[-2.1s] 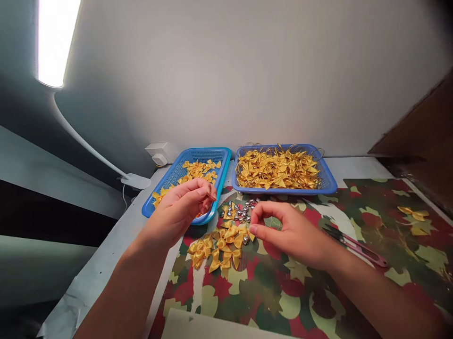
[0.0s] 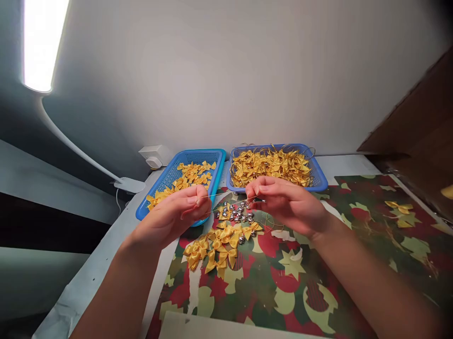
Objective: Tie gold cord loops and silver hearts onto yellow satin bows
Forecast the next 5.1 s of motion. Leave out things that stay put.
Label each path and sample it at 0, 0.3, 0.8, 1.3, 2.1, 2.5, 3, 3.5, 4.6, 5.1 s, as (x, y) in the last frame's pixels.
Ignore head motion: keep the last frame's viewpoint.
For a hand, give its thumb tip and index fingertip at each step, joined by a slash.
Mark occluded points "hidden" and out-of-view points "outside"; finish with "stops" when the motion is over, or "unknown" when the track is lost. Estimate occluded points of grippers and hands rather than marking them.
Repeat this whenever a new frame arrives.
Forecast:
thin yellow thread: (228, 196) (237, 208) (235, 202) (230, 202) (243, 198) (255, 197) (236, 195) (226, 187) (247, 204) (231, 179)
left hand: (203, 198)/(193, 212) (229, 216)/(229, 221) (219, 210)/(196, 232) (204, 200)/(192, 216) (219, 210)/(196, 226) (228, 214)/(215, 229) (194, 191)/(181, 211) (186, 180)/(180, 177) (236, 207)/(221, 227) (182, 185)/(169, 199)
right hand: (257, 187)/(258, 196) (250, 189)/(254, 198) (256, 185)/(263, 193) (255, 201)/(261, 209) (283, 186)/(294, 199) (287, 182)/(298, 195) (277, 194)/(292, 210) (276, 189)/(283, 201) (257, 196)/(265, 208) (299, 160)/(310, 171)

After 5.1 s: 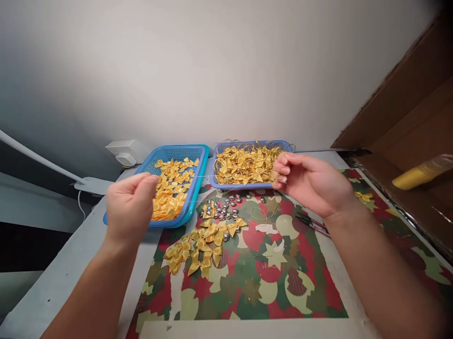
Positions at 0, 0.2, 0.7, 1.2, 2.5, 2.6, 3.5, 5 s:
thin yellow thread: (212, 176) (202, 167) (189, 174) (241, 195) (227, 210) (224, 213) (215, 202) (170, 190)
left hand: (158, 184)/(142, 201) (115, 175)/(98, 194) (83, 168)/(84, 170) (256, 246)/(262, 210) (224, 224)/(212, 229) (224, 224)/(212, 231) (203, 198)/(182, 208) unknown
right hand: (281, 156)/(290, 166) (293, 151)/(302, 159) (279, 160)/(292, 172) (258, 180)/(267, 194) (229, 209)/(233, 222) (224, 217)/(228, 229) (231, 217)/(238, 222) (261, 204)/(274, 210)

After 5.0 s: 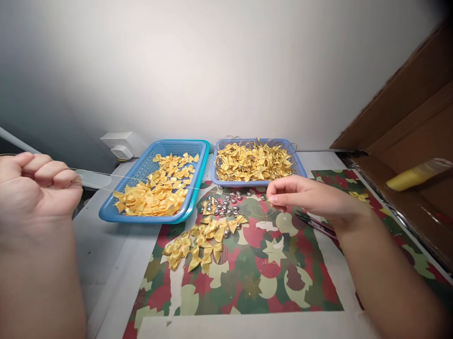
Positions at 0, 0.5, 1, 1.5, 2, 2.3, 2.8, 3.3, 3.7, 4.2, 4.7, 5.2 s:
thin yellow thread: (173, 186) (178, 187) (221, 194) (221, 202) (187, 185) (203, 192) (239, 207) (230, 207) (217, 198) (190, 192) (196, 189) (194, 192)
right hand: (266, 201)/(278, 207) (281, 201)/(292, 207) (269, 207)/(279, 217) (258, 224)/(271, 238) (305, 191)/(323, 201) unknown

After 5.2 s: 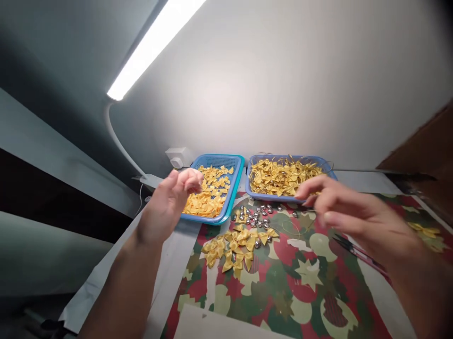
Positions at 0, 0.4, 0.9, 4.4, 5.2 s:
thin yellow thread: (248, 196) (219, 201) (230, 198) (293, 236) (293, 238)
left hand: (181, 167)/(188, 194) (208, 186)/(212, 211) (207, 189)/(198, 212) (288, 242)/(312, 173) (293, 255)/(302, 199)
right hand: (318, 212)/(325, 230) (215, 211)/(225, 219) (262, 194)/(273, 200) (294, 236)/(311, 227) (295, 236)/(303, 237)

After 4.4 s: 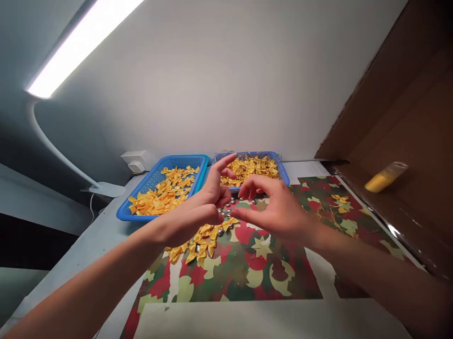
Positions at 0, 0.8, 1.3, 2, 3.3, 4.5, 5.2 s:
thin yellow thread: (228, 211) (240, 217) (256, 218) (255, 228) (247, 230) (253, 226) (252, 228)
left hand: (225, 217)/(241, 160) (241, 232)/(246, 185) (252, 217)/(254, 230) (252, 229)/(254, 241) (244, 219)/(242, 233) (255, 225)/(253, 237) (256, 227)/(250, 242)
right hand: (229, 211)/(242, 202) (241, 216)/(247, 215) (256, 213)/(264, 210) (256, 225)/(257, 232) (252, 250)/(256, 254) (257, 213)/(256, 225) (258, 223)/(253, 231)

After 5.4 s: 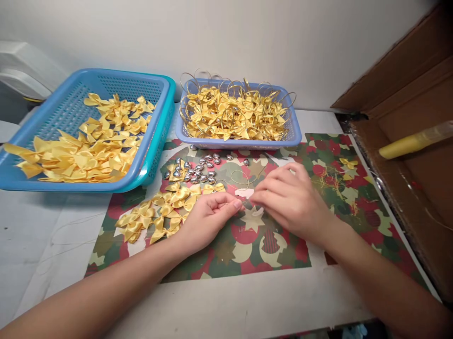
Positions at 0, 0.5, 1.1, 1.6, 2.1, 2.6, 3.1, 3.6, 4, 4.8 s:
left hand: (247, 201)/(241, 215) (245, 201)/(242, 214) (243, 202)/(242, 215) (240, 203)/(248, 202) (248, 207)/(239, 221) (242, 202)/(238, 215) (233, 203)/(227, 214) (236, 205)/(231, 216) (236, 204)/(230, 216) (235, 201)/(230, 213)
right hand: (259, 193)/(255, 204) (243, 205)/(237, 197) (247, 196)/(248, 203) (248, 200)/(253, 213) (246, 199)/(254, 217) (253, 190)/(256, 206) (243, 202)/(247, 225) stops

